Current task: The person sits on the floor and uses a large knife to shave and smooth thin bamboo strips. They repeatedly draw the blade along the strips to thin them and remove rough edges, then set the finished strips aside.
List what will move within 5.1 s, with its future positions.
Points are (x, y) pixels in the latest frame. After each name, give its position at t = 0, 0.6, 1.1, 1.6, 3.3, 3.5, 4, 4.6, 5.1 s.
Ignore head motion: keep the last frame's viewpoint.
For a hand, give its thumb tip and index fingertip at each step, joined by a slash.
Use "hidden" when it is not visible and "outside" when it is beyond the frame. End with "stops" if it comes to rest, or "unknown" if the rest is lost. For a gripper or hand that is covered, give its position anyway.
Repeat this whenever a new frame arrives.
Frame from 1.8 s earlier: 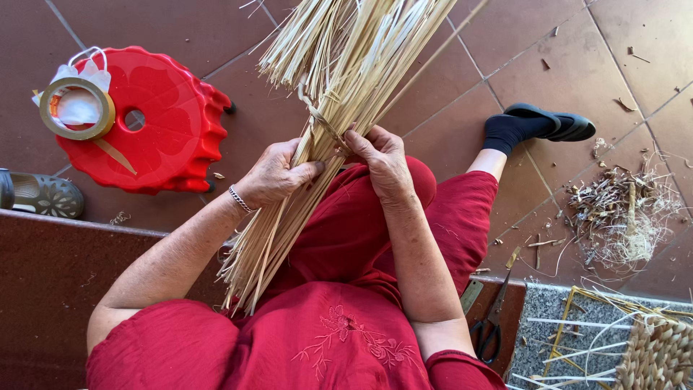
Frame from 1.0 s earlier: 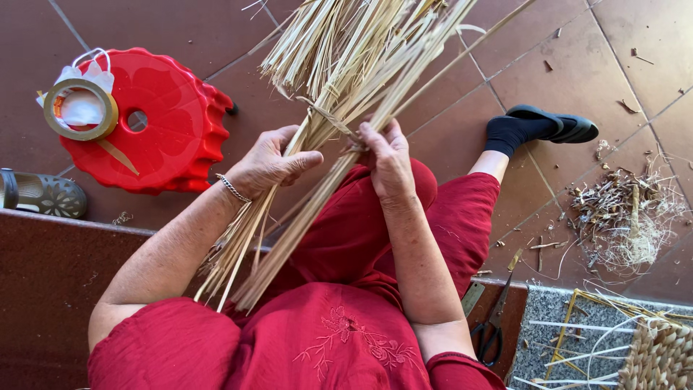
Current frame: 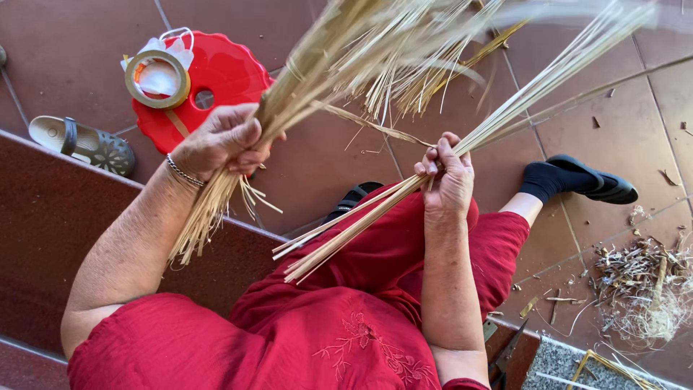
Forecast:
thick bundle of bamboo strips: (284, 103) (190, 90) (214, 95) (388, 89) stops
thin bundle of bamboo strips: (455, 154) (455, 151) (444, 143) (494, 165) (494, 152) (479, 161) (485, 166) stops
single long bamboo strip: hidden hidden hidden hidden outside outside (618, 246) (565, 183) (553, 185)
large knife with wooden handle: hidden hidden hidden hidden (496, 363) (496, 363) (496, 363) (504, 357) (530, 362)
left hand: (251, 124)/(274, 138) (206, 99)/(185, 95) (206, 131)/(178, 115) (417, 178)/(432, 140) (456, 158)/(453, 153) (474, 166)/(485, 155) (607, 197)/(607, 199) (558, 157)/(559, 160) (559, 180)/(564, 182)
right hand: (447, 141)/(451, 137) (467, 142)/(450, 133) (446, 138)/(458, 124) (508, 172)/(517, 159) outside outside (636, 333)/(634, 324) (466, 338)/(481, 352) (496, 344)/(491, 344)

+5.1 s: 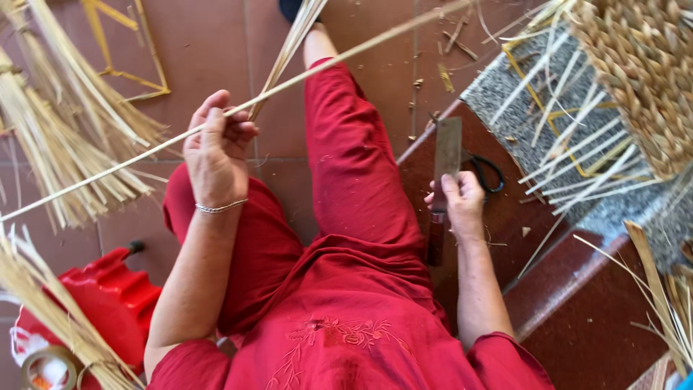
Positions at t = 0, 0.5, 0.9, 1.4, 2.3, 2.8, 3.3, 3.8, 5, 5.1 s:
single long bamboo strip: (222, 116) (278, 163) (283, 153) (317, 133) (317, 151) (298, 155) (281, 192) (241, 221) (174, 283) (178, 277)
large knife with wooden handle: (444, 179) (257, 206) (274, 180) (249, 259) (290, 187) (239, 243) (269, 195) (297, 156) (306, 172) (295, 179)
left hand: (213, 111)/(222, 98) (230, 207)/(247, 190) (165, 263)/(155, 252) (249, 254)/(259, 251) (222, 301)/(236, 299) (245, 248)/(247, 236) (219, 286)/(225, 280) (183, 298)/(186, 280) (200, 261)/(205, 255) (203, 254)/(206, 247)
right hand: (439, 174)/(441, 176) (288, 190)/(274, 168) (320, 161)/(304, 133) (276, 243)/(258, 228) (312, 176)/(306, 165) (270, 230)/(264, 217) (302, 182)/(298, 169) (321, 150)/(319, 138) (338, 158)/(324, 134) (325, 166)/(313, 143)

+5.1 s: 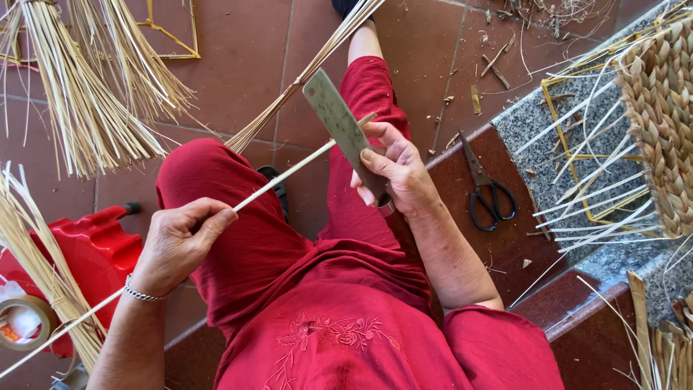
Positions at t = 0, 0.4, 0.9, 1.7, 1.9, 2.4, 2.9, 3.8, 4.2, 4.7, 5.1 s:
single long bamboo strip: (206, 230) (191, 207) (262, 165) (376, 99) (375, 104) (343, 149) (304, 156) (261, 201) (242, 220) (217, 226) (257, 206)
large knife with wooden handle: (357, 154) (382, 148) (412, 157) (333, 173) (336, 174) (360, 142) (293, 183) (299, 180) (340, 153) (439, 108) (300, 190)
left hand: (230, 213)/(234, 207) (307, 223)/(301, 195) (195, 98)/(216, 88) (295, 205)/(297, 199) (284, 221)/(286, 214) (250, 247)/(251, 238) (276, 190)/(276, 177) (270, 199)/(273, 188) (248, 221)/(253, 210) (226, 225)/(230, 212) (261, 207)/(269, 200)
right hand: (371, 150)/(363, 126) (393, 141)/(386, 115) (416, 142)/(404, 108) (340, 170)/(333, 158) (346, 168)/(339, 153) (375, 140)/(371, 125) (310, 175)/(304, 160) (315, 174)/(305, 165) (354, 145)/(348, 137) (450, 89)/(446, 79) (316, 183)/(301, 159)

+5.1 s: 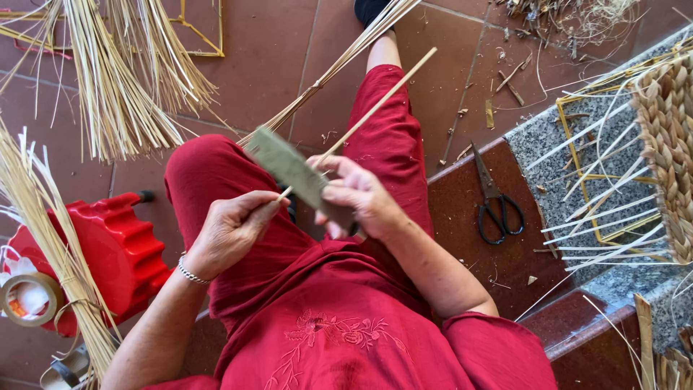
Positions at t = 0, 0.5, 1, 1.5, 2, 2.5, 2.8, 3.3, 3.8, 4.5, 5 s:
single long bamboo strip: (271, 206) (280, 208) (259, 224) (249, 223) (258, 212) (311, 96) (367, 103) (371, 114) (380, 125) (357, 147) (308, 160)
large knife with wooden handle: (314, 193) (326, 182) (380, 134) (348, 166) (425, 122) (481, 115) (319, 186) (334, 163) (327, 180) (376, 134) (393, 115)
left hand: (274, 208)/(283, 201) (275, 219)/(285, 210) (242, 240)/(255, 227) (232, 236)/(242, 223) (200, 254)/(208, 240) (211, 216)/(221, 204) (283, 205)/(296, 195) (273, 220)/(286, 217) (262, 236)/(276, 229) (189, 271)/(200, 259) (105, 284)/(120, 277)
right hand: (331, 187)/(317, 163) (338, 178)/(329, 168) (398, 135)/(391, 128) (367, 159)/(354, 137) (436, 112)/(424, 108) (493, 91)/(474, 71) (332, 175)/(316, 150) (346, 166)/(331, 143) (341, 177)/(332, 167) (391, 137)/(386, 130) (402, 115)/(398, 110)

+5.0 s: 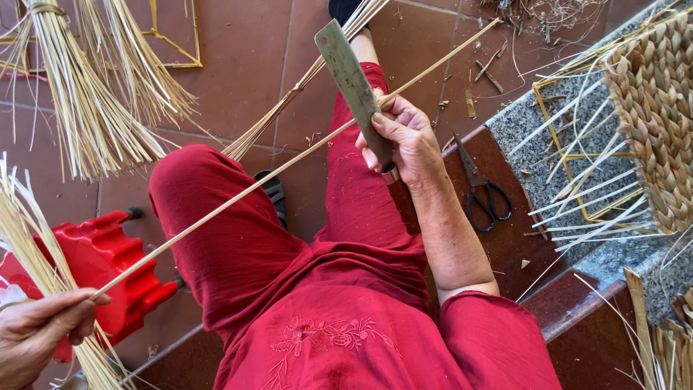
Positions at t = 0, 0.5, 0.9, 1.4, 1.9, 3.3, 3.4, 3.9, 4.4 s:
single long bamboo strip: (287, 165) (245, 189) (183, 239) (167, 227) (151, 219) (116, 235) stops
large knife with wooden handle: (365, 114) (364, 116) (287, 167) (408, 136) (381, 186) (318, 198) (320, 198) (322, 204) (318, 208)
left hand: (88, 306)/(104, 298) (79, 300)/(79, 264) (245, 206)/(238, 187) (204, 211)/(198, 205) (196, 203)/(191, 196) (287, 204)/(282, 200) (288, 205)/(282, 201) (289, 212)/(283, 208) (290, 214)/(282, 211)
right hand: (374, 113)/(369, 108) (372, 115)/(367, 114) (305, 166)/(297, 159) (411, 116)/(396, 104) (389, 181)/(364, 154) (342, 213)/(297, 189) (344, 211)/(296, 189) (348, 219)/(296, 199) (345, 223)/(296, 202)

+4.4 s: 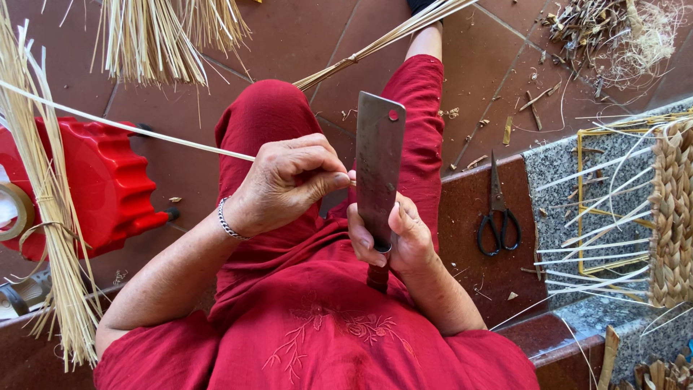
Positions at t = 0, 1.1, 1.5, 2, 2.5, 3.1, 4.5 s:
single long bamboo strip: (173, 140) (194, 153) (203, 160) (210, 175) (228, 179) (262, 175) (434, 69)
large knife with wooden handle: (378, 186) (399, 197) (389, 193) (403, 195) (398, 192) (396, 188) (437, 73)
left hand: (349, 183)/(341, 177) (353, 195)/(338, 191) (365, 204)/(354, 199) (346, 195)/(340, 192) (346, 200)/(344, 192) (372, 197)/(366, 190) (378, 136)/(384, 133)
right hand: (405, 210)/(352, 174) (424, 211)/(351, 187) (414, 211)/(358, 193) (424, 209)/(352, 189) (425, 213)/(366, 189) (423, 208)/(365, 183) (428, 102)/(470, 72)

